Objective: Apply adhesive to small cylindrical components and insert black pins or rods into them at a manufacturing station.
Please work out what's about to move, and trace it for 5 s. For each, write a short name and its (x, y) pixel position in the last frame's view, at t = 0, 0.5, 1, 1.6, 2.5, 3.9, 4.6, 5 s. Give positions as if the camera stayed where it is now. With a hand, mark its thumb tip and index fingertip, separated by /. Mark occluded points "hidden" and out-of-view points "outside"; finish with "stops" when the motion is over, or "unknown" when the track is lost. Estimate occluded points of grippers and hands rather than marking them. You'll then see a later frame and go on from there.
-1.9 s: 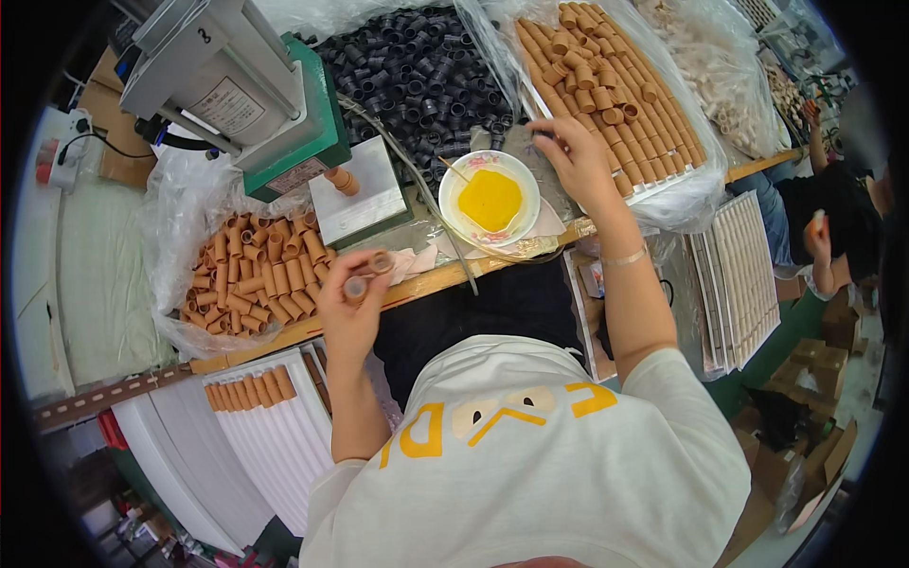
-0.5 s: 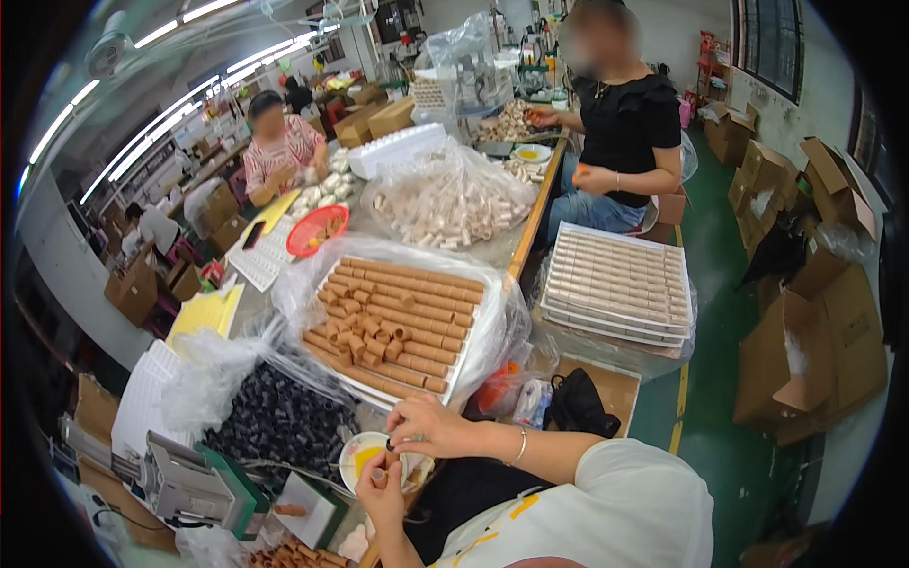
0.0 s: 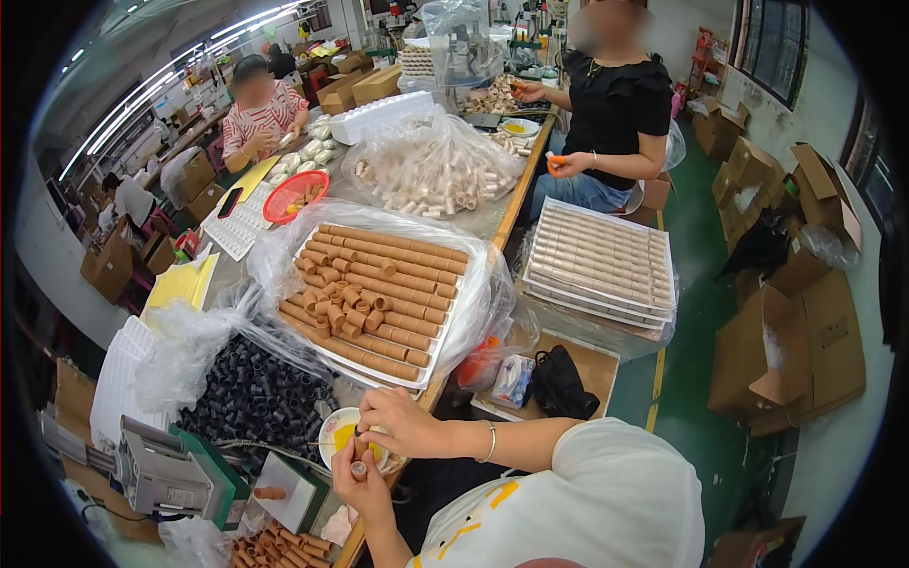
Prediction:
brown cardboard tube: (359, 470) (349, 479) (361, 482) (330, 508) (332, 525) (358, 510) (336, 519) (275, 524)
brown cardboard tube: (359, 449) (358, 460) (372, 461) (336, 488) (348, 503) (343, 499) (328, 496) (272, 510)
black plastic insert: (361, 433) (362, 446) (377, 449) (337, 473) (361, 485) hidden hidden hidden
short brown cardboard cap: hidden hidden hidden hidden (367, 479) hidden hidden (283, 478)
left hand: (367, 453)/(352, 442) (367, 463)/(359, 453) (378, 470)/(366, 457) (345, 491)/(334, 481) (351, 509)/(340, 501) (363, 492)/(328, 493) (346, 505)/(320, 513) (281, 508)/(268, 517)
right hand: (366, 442)/(368, 434) (364, 460)/(353, 443) (390, 403)/(372, 373) (389, 324)/(380, 298) (368, 497)/(353, 487) (339, 492)/(361, 477) (337, 507)/(327, 494) (287, 493)/(284, 481)

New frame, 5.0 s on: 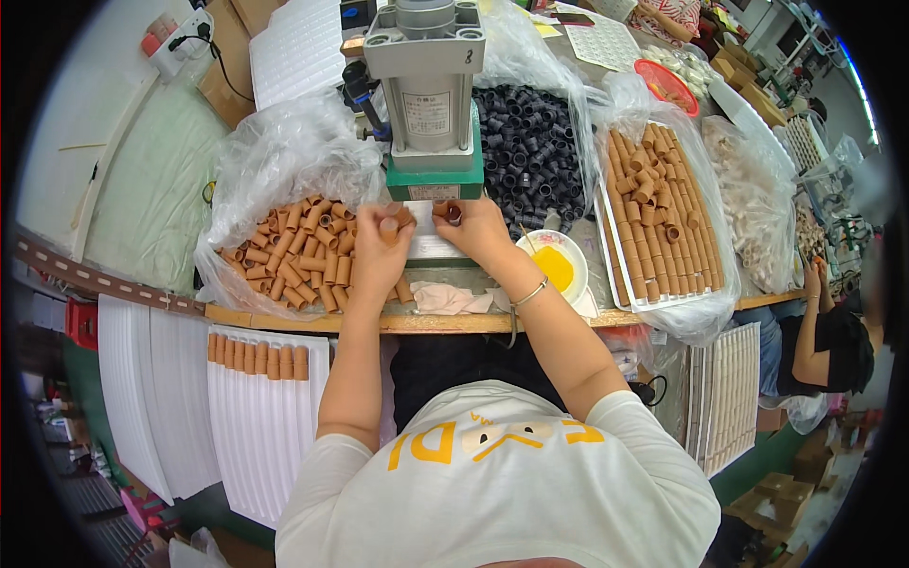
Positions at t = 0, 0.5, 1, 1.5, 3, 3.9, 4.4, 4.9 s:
brown cardboard tube: (388, 229) (447, 301) (374, 270) (373, 267) (481, 269) (456, 280) (417, 264) (385, 251)
brown cardboard tube: (403, 217) (478, 299) (382, 285) (382, 283) (491, 259) (454, 259) (405, 247) (385, 237)
brown cardboard tube: hidden hidden hidden hidden (521, 253) (493, 246) (474, 234) (411, 238)
black plastic insert: hidden hidden hidden (571, 218) (551, 270) (511, 264) hidden hidden
left hand: (413, 226)/(391, 217) (476, 317)/(455, 292) (399, 279)/(380, 266) (394, 285)/(370, 267) (510, 259)/(513, 250) (491, 258)/(458, 246) (448, 247)/(419, 232) (414, 256)/(393, 235)
right hand: (436, 223)/(445, 214) (486, 297)/(483, 283) (578, 225)/(585, 225) (559, 220)/(577, 220) (555, 287)/(564, 278) (553, 276)/(566, 252) (464, 255)/(468, 231) (444, 244)/(459, 207)

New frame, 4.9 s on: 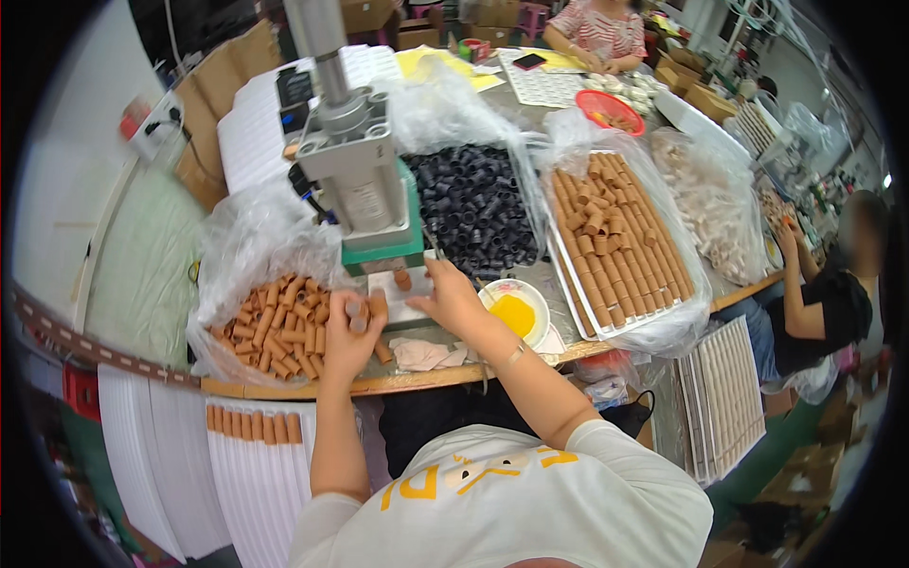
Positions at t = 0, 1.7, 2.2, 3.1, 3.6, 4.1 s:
brown cardboard tube: (357, 318) (306, 449) (303, 468) (300, 451) stops
brown cardboard tube: (355, 305) (304, 440) (315, 462) stops
brown cardboard tube: (378, 304) (307, 436) (308, 426) stops
black plastic insert: hidden hidden hidden hidden (517, 254) (553, 271)
left hand: (384, 319)/(362, 303) (316, 443)/(304, 438) (329, 465)/(301, 461) (289, 446)/(269, 439) (383, 347)/(364, 337) (403, 368)/(394, 345)
right hand: (411, 305)/(420, 269) (590, 297)/(590, 311) (586, 301)/(590, 316) (577, 302)/(582, 312) (516, 263)/(515, 255) (541, 274)/(544, 270)

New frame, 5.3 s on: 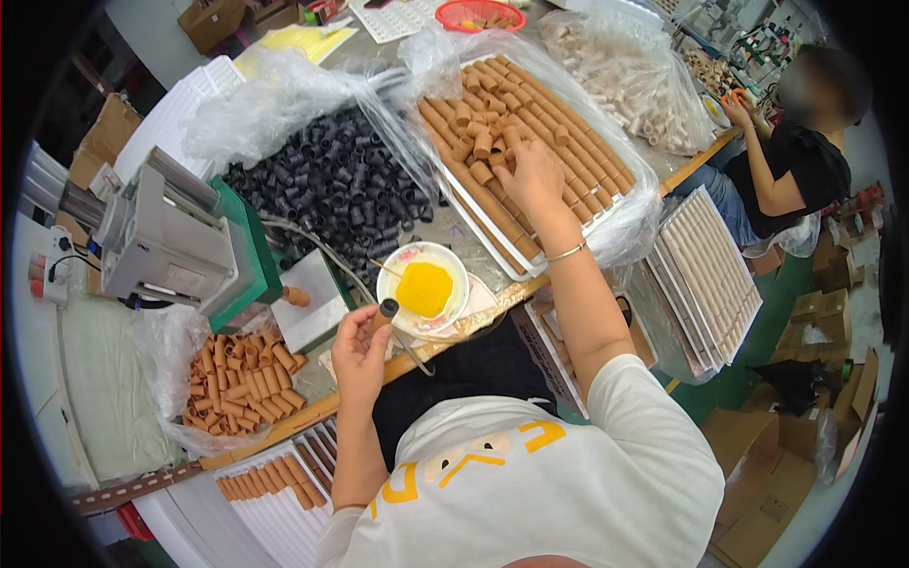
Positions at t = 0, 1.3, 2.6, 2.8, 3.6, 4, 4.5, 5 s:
brown cardboard tube: (379, 322) (276, 314) hidden hidden hidden (341, 343) (359, 320) (355, 322)
brown cardboard tube: hidden hidden hidden hidden hidden (372, 320) (388, 297) (387, 297)
black plastic insert: hidden hidden hidden hidden (478, 238) (430, 293) (407, 294) (407, 287)
short brown cardboard cap: (500, 160) (317, 287) hidden hidden hidden hidden hidden hidden
left hand: (391, 329)/(379, 310) (290, 315)/(273, 303) (290, 400)/(254, 385) (307, 395)/(259, 377) (349, 371)/(327, 357) (372, 330)/(352, 336) (383, 303)/(372, 310) (381, 305)/(367, 313)
right hand: (500, 171)/(513, 160) (317, 300)/(315, 285) (424, 228)/(418, 226) (422, 222)/(418, 219) (464, 245)/(463, 233) (440, 300)/(442, 294) (413, 310)/(416, 297) (479, 184)/(500, 174)

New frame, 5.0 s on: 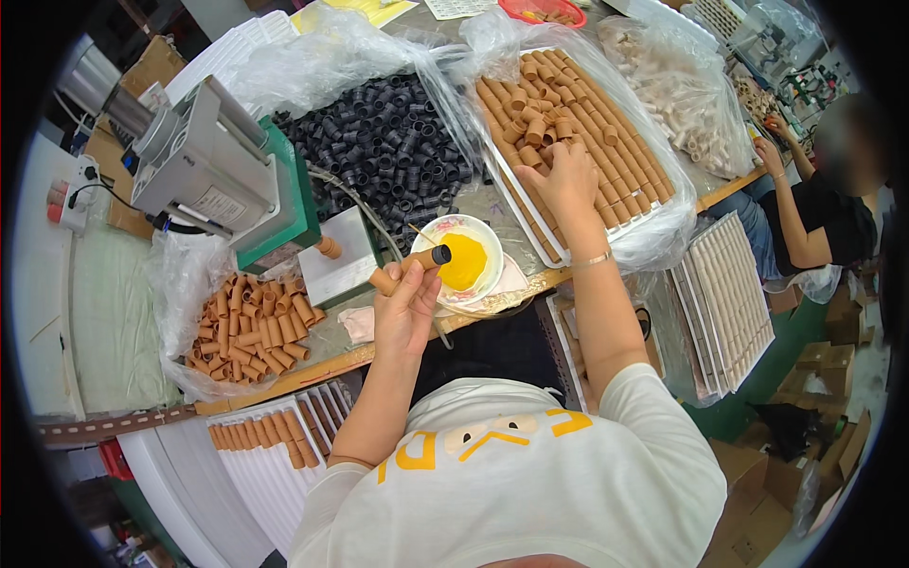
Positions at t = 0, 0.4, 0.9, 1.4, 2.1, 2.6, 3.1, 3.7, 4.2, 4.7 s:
brown cardboard tube: (384, 281) (346, 304) (317, 261) (310, 324) (287, 348) hidden hidden (376, 326) (363, 292) (355, 297)
brown cardboard tube: (420, 261) (378, 279) (369, 247) (336, 302) (301, 333) (292, 343) (286, 350) (392, 307) (369, 271) (360, 278)
brown cardboard tube: hidden hidden hidden hidden hidden hidden hidden (399, 294) (390, 256) (378, 263)
black plastic insert: (442, 254) (401, 273) hidden hidden hidden hidden hidden hidden hidden hidden
black plastic insert: hidden hidden hidden hidden hidden (470, 170) (438, 285) (385, 299) (390, 291) (398, 271)
short brown cardboard cap: (547, 153) (416, 270) hidden hidden hidden hidden hidden hidden hidden hidden
left hand: (413, 268)/(397, 274) (376, 282)/(351, 294) (345, 264)/(320, 255) (341, 317)/(321, 308) (324, 339)/(303, 322) (307, 341)/(283, 341) (301, 346)/(283, 346) (401, 305)/(385, 297) (386, 266)/(392, 255) (375, 277)/(376, 264)
right hand: (526, 166)/(548, 161) (428, 275)/(432, 254) (374, 268)/(370, 242) (367, 281)/(364, 240) (463, 195)/(465, 185) (479, 166)/(482, 162) (471, 272)/(467, 269) (423, 293)/(424, 286) (441, 282)/(440, 277) (519, 169)/(540, 154)

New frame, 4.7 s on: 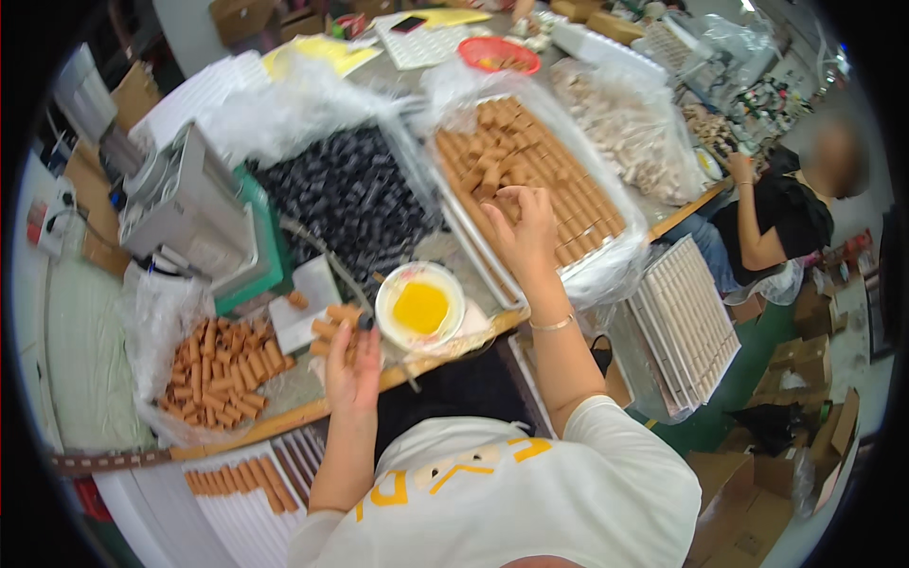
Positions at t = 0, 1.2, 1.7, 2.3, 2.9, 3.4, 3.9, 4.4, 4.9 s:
brown cardboard tube: (322, 348) (307, 383) (326, 382) (308, 371) (316, 377) (308, 388) (301, 399) (259, 504) (254, 513)
brown cardboard tube: (327, 329) (310, 366) (313, 360) (316, 352) (319, 357) (319, 375) (319, 393) (264, 495) (261, 506)
brown cardboard tube: (344, 315) (345, 350) (381, 357) (381, 357) (338, 337) (337, 360) (337, 385) (295, 463) (273, 508)
black plastic insert: (365, 322) hidden (326, 383) (326, 383) hidden hidden hidden hidden hidden
short brown cardboard cap: (507, 207) hidden (411, 313) (373, 368) hidden hidden hidden hidden hidden
left hand: (341, 328)/(341, 316) (329, 354)/(308, 356) (345, 367)/(330, 362) (347, 354)/(330, 350) (336, 348)/(318, 349) (282, 317)/(264, 308) (346, 395)/(321, 379) (285, 490)/(265, 488) (270, 506)/(253, 510)
right hand: (472, 220)/(491, 205) (352, 359)/(341, 335) (416, 330)/(410, 303) (381, 382)/(374, 357) (352, 357)/(343, 332) (309, 303)/(313, 285) (339, 387)/(333, 366) (355, 399)/(342, 374) (353, 400)/(341, 380)

